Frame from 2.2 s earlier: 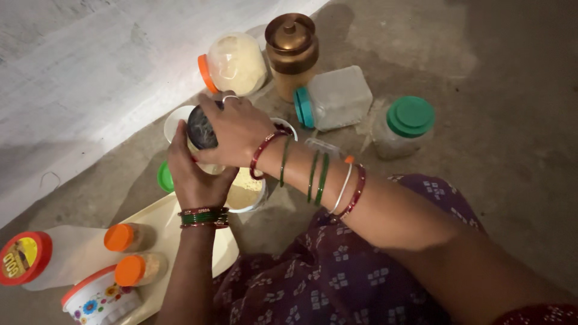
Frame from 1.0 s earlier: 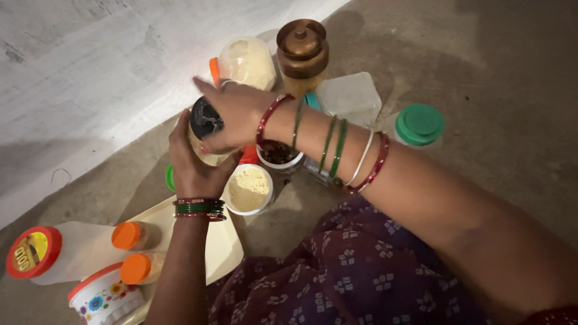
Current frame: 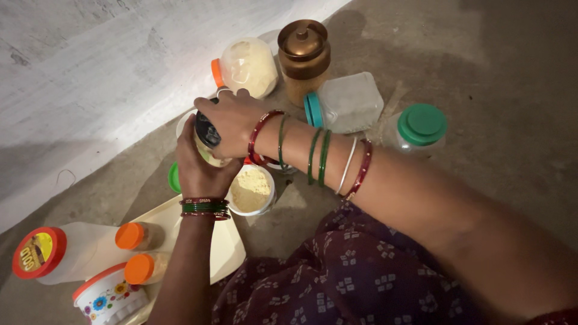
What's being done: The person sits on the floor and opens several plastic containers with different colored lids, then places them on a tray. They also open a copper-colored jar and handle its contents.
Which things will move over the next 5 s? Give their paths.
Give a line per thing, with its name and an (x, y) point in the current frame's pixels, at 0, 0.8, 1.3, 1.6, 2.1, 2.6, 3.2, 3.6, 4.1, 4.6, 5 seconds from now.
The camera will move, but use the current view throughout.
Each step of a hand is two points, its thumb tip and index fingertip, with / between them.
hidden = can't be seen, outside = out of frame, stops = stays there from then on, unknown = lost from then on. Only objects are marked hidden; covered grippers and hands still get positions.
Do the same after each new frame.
clear jar with black lid: (214, 135) (245, 109) (247, 98) (253, 91) stops
large translucent square container: (350, 104) (350, 104) (350, 104) (350, 104) (350, 104) (350, 104) (339, 103) (338, 105) (318, 92) (258, 126) (246, 141)
teal screw lid: (312, 110) (312, 110) (312, 110) (312, 110) (312, 110) (314, 108) (315, 106) (313, 105) (290, 82) (230, 110) (213, 132)
left hand: (243, 154)/(189, 117) (233, 152)/(211, 120) (235, 151)/(223, 125) (244, 149)/(234, 124) (258, 143)/(252, 116) (269, 126)/(267, 106) (287, 121)/(283, 101) (279, 123)/(278, 105) (274, 120)/(250, 81) (242, 133)/(209, 82) (227, 112)/(194, 114)
right hand: (219, 155)/(200, 107) (239, 123)/(233, 86) (237, 109)/(236, 104) (248, 115)/(242, 110) (270, 132)/(266, 123) (283, 120)/(276, 111) (339, 128)/(333, 69) (342, 131)/(329, 70) (311, 126)/(302, 51) (256, 160)/(251, 72) (252, 171)/(239, 94)

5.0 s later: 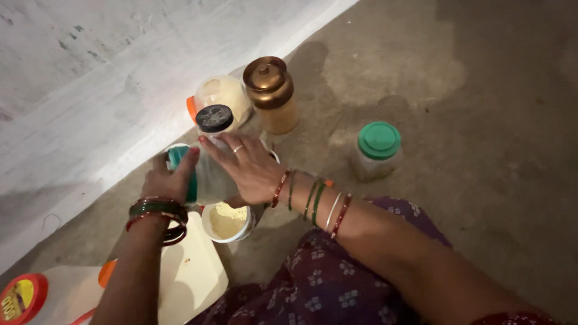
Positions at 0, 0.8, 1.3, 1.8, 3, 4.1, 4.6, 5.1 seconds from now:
large translucent square container: (219, 173) (227, 168) (230, 169) (229, 169) (234, 152) (244, 141) (246, 135) (219, 148)
teal screw lid: (182, 173) (189, 169) (195, 169) (197, 171) (194, 162) (201, 172) (209, 180) (167, 199)
left hand: (198, 148)/(169, 151) (178, 155)/(161, 160) (215, 165)/(174, 148) (220, 176)/(178, 140) (183, 141)/(184, 138) (186, 169)/(174, 150) (211, 187)/(180, 165) (187, 215)/(149, 211)
right hand: (227, 201)/(206, 135) (230, 202)/(215, 132) (233, 202)/(221, 130) (233, 202)/(221, 132) (238, 183)/(229, 138) (249, 169)/(257, 147) (251, 160)/(263, 144) (228, 177)/(241, 160)

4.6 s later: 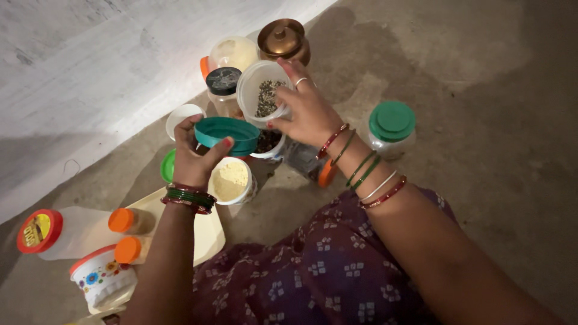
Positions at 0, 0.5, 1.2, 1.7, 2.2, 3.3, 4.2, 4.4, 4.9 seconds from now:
large translucent square container: (268, 95) (214, 117) (124, 154) (135, 153) (152, 147) (192, 149) stops
teal screw lid: (227, 136) (183, 151) (178, 190) (180, 189) (162, 189) (180, 202) stops
small clear jar of dark spices: (303, 162) (303, 162) (303, 162) (303, 162) (303, 162) (303, 162) (290, 123) (272, 118) (224, 127)
orange screw lid: (327, 173) (327, 173) (327, 173) (327, 173) (327, 173) (327, 173) (303, 155) (267, 141) (206, 137)
left hand: (228, 143)/(200, 117) (202, 169)/(167, 159) (192, 206)/(172, 207) (194, 201)/(174, 200) (178, 204)/(163, 205) (248, 144)/(224, 112) (276, 145)/(258, 111) (282, 170)/(244, 117) (224, 159)/(188, 108)
right hand: (271, 121)/(284, 105) (245, 135)/(261, 118) (173, 165)/(181, 151) (169, 171)/(172, 155) (172, 163)/(179, 146) (265, 146)/(257, 108) (280, 133)/(291, 112) (274, 105)/(262, 120) (245, 171)/(239, 110)

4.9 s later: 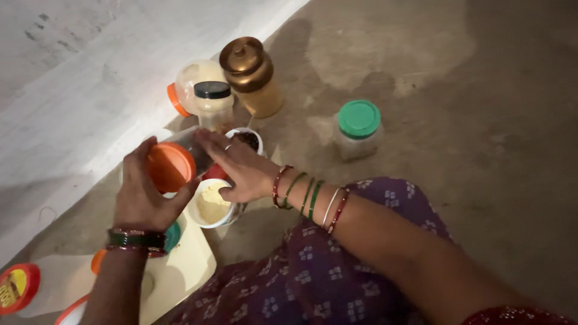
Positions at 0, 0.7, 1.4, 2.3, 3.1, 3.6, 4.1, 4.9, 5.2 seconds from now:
small clear jar of dark spices: (190, 153) (207, 168) (182, 172) (193, 169) (205, 156) (211, 143) (222, 135) (247, 127) (252, 114)
orange screw lid: (170, 167) (183, 165) (159, 177) (174, 173) (180, 172) (167, 173) (208, 169) (252, 177) (261, 165)
left hand: (195, 184)/(149, 141) (207, 162)/(165, 157) (173, 164)/(135, 141) (202, 192)/(166, 137) (188, 175)/(163, 152) (151, 164)/(160, 167) (215, 171)/(190, 154) (265, 192)/(241, 171) (275, 179)/(253, 170)
right hand: (220, 192)/(202, 134) (208, 193)/(207, 143) (188, 189)/(176, 141) (199, 192)/(191, 141) (220, 181)/(212, 128) (215, 170)/(222, 120) (225, 159)/(232, 109) (249, 146)/(262, 104) (256, 140)/(273, 98)

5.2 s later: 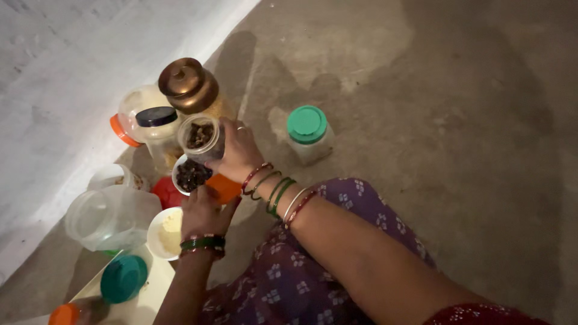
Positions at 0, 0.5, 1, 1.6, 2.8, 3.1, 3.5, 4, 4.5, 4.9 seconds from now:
small clear jar of dark spices: (202, 140) (235, 135) (245, 145) (248, 150) stops
orange screw lid: (223, 188) (230, 179) (240, 183) (249, 191) stops
copper-colored jar with knob lid: (194, 93) (194, 93) (194, 93) (194, 93) (179, 85) (185, 92) (163, 90) (108, 142) (136, 291) (132, 313)
left hand: (238, 200)/(214, 195) (249, 192)/(225, 184) (246, 199)/(241, 194) (225, 174)/(228, 169) (163, 103)/(155, 92) (170, 99)/(164, 99) (139, 97)/(134, 94) (26, 166)/(32, 159) outside outside
right hand: (211, 165)/(222, 120) (242, 154)/(256, 116) (253, 160)/(261, 130) (237, 155)/(249, 118) (178, 90)/(170, 73) (182, 90)/(178, 80) (176, 99)/(155, 83) (98, 169)/(84, 152) outside/(110, 322) outside

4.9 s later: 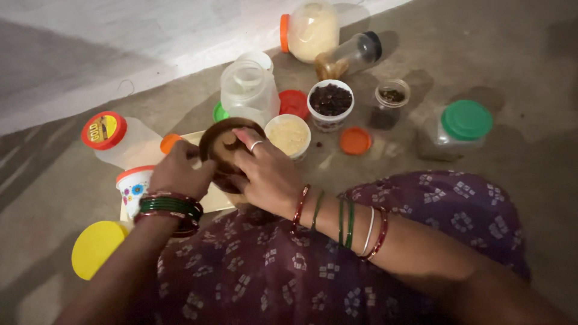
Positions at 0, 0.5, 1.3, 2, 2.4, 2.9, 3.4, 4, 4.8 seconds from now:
copper-colored jar with knob lid: (237, 161) (237, 149) (232, 155) (231, 154) (232, 155) (234, 153) (238, 148) (235, 145) (233, 144)
left hand: (213, 161)/(195, 151) (216, 158)/(204, 148) (211, 143)/(212, 133) (211, 145)/(209, 132) (211, 148)/(208, 136) (214, 150)/(210, 135) (211, 145)/(214, 129) (256, 180)/(215, 125) (256, 174)/(221, 136)
right hand: (249, 175)/(241, 163) (230, 175)/(233, 142) (216, 175)/(220, 112) (224, 149)/(237, 136) (225, 151)/(233, 132) (231, 171)/(206, 128) (222, 172)/(222, 112) (208, 152)/(239, 113) (217, 160)/(230, 110)

